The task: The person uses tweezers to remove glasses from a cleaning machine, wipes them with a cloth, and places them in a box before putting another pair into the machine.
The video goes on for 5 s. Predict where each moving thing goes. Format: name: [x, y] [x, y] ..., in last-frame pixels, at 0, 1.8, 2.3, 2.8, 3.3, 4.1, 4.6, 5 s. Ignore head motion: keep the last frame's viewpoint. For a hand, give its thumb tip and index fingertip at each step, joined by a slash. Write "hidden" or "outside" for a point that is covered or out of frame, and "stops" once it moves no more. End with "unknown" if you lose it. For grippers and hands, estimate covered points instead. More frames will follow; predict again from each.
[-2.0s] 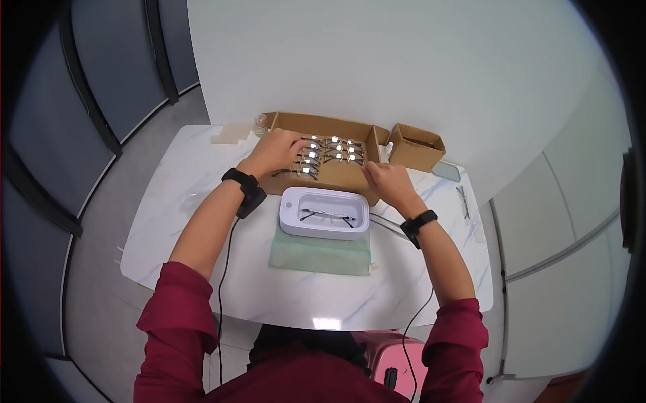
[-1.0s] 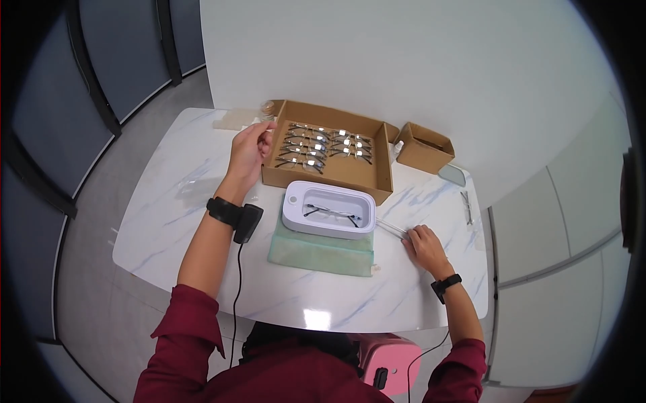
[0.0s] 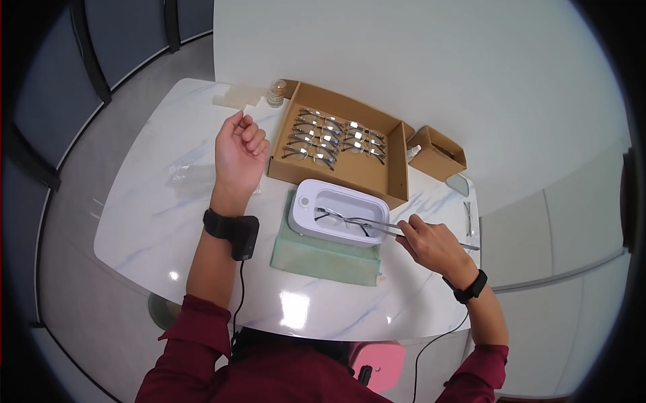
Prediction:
long metal tweezers: [414, 233] [408, 230] [409, 232] [408, 236] [406, 243] [406, 240] [413, 246] [413, 247]
dark thin-framed glasses: [343, 220] [342, 210] [341, 214] [341, 218] [342, 221] [341, 217] [347, 216] [355, 208]
right hand: [401, 239]/[409, 230] [405, 233]/[407, 230] [403, 235]/[406, 232] [403, 238]/[405, 235] [403, 245]/[403, 237] [402, 240]/[404, 237] [405, 248]/[409, 237] [417, 255]/[415, 236]

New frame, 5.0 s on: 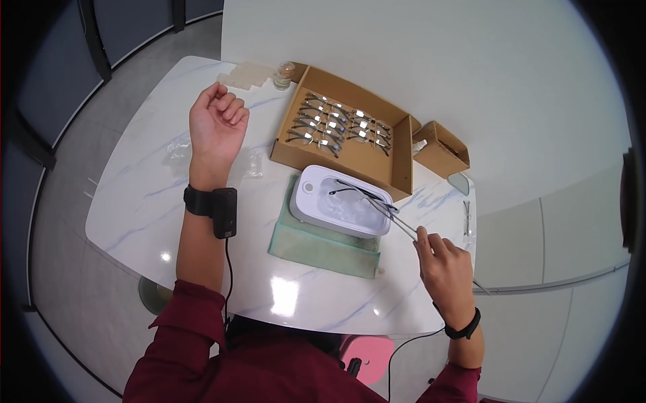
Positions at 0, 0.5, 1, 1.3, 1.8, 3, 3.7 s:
long metal tweezers: [422, 241] [421, 250] [425, 246] [425, 280] [388, 297] [348, 317] [387, 299]
dark thin-framed glasses: [362, 196] [360, 200] [368, 194] [368, 219] [332, 251] stops
right hand: [423, 249]/[422, 230] [420, 255]/[418, 233] [422, 252]/[422, 229] [421, 281]/[425, 264] [385, 302]/[382, 281] [345, 320]/[338, 313] [383, 310]/[385, 285]

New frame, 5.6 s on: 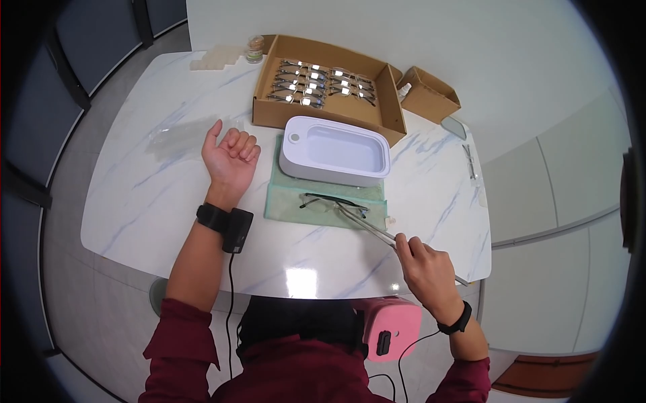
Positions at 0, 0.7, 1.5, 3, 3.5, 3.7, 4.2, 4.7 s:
long metal tweezers: [403, 247] [405, 242] [407, 241] [402, 241] [416, 244] [417, 243] [400, 235] [388, 236]
dark thin-framed glasses: [334, 204] [336, 208] [332, 211] [328, 209] [344, 212] [345, 212] [320, 207] [309, 210]
right hand: [411, 259]/[404, 238] [411, 249]/[408, 235] [413, 249]/[406, 234] [409, 246]/[402, 231] [419, 249]/[415, 238] [420, 247]/[416, 236] [404, 241]/[397, 227] [395, 241]/[388, 226]

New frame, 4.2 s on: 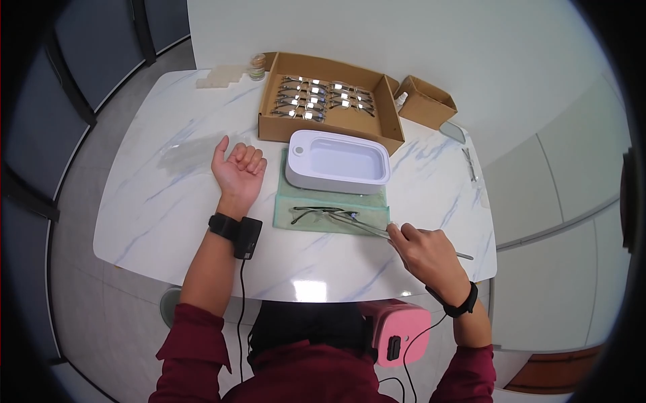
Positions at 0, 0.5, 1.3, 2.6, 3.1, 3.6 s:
long metal tweezers: [401, 238] [389, 239] [421, 246] [395, 241] [401, 243] [414, 245]
dark thin-framed glasses: [324, 215] [314, 218] [350, 218] [320, 219] [325, 219] [342, 217]
right hand: [405, 243]/[397, 230] [397, 243]/[389, 229] [421, 251]/[417, 240] [400, 247]/[392, 232] [403, 248]/[396, 235] [412, 249]/[409, 238]

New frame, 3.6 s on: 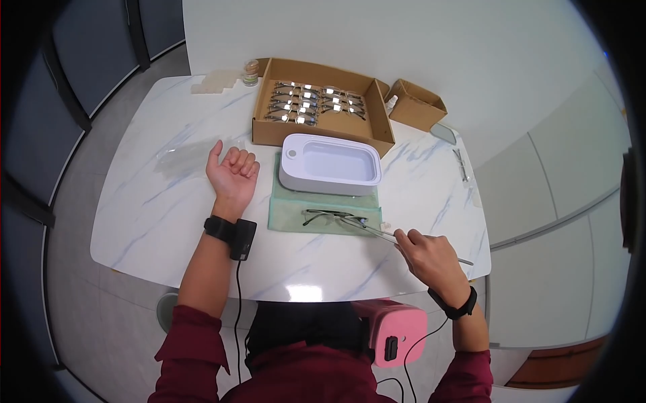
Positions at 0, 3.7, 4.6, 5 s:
long metal tweezers: [407, 243] [407, 240] [401, 241] [389, 239]
dark thin-framed glasses: [335, 218] [333, 216] [328, 218] [315, 222]
right hand: [405, 247]/[402, 236] [401, 244]/[400, 233] [398, 244]/[397, 234] [395, 245]/[389, 235]

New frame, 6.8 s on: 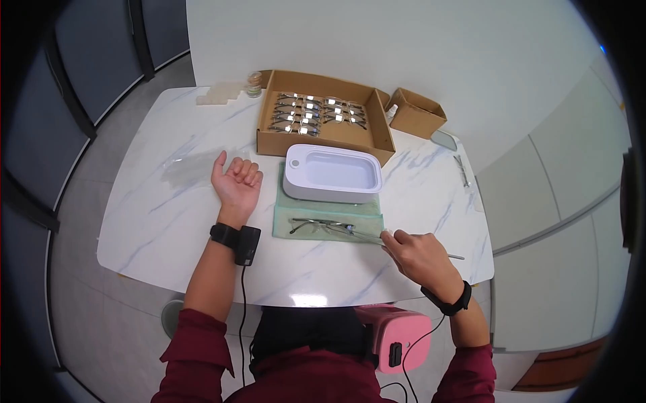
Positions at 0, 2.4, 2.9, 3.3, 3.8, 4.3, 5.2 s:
long metal tweezers: [394, 243] [406, 247] [392, 243] [387, 243] [397, 243] [409, 246] [430, 249]
dark thin-framed glasses: [322, 226] [336, 225] [319, 226] [315, 227] [326, 226] [339, 225] [340, 226]
right hand: [391, 247]/[393, 240] [401, 250]/[402, 239] [387, 246]/[389, 239] [387, 246]/[387, 239] [392, 249]/[392, 239] [401, 252]/[403, 241] [424, 262]/[428, 245]

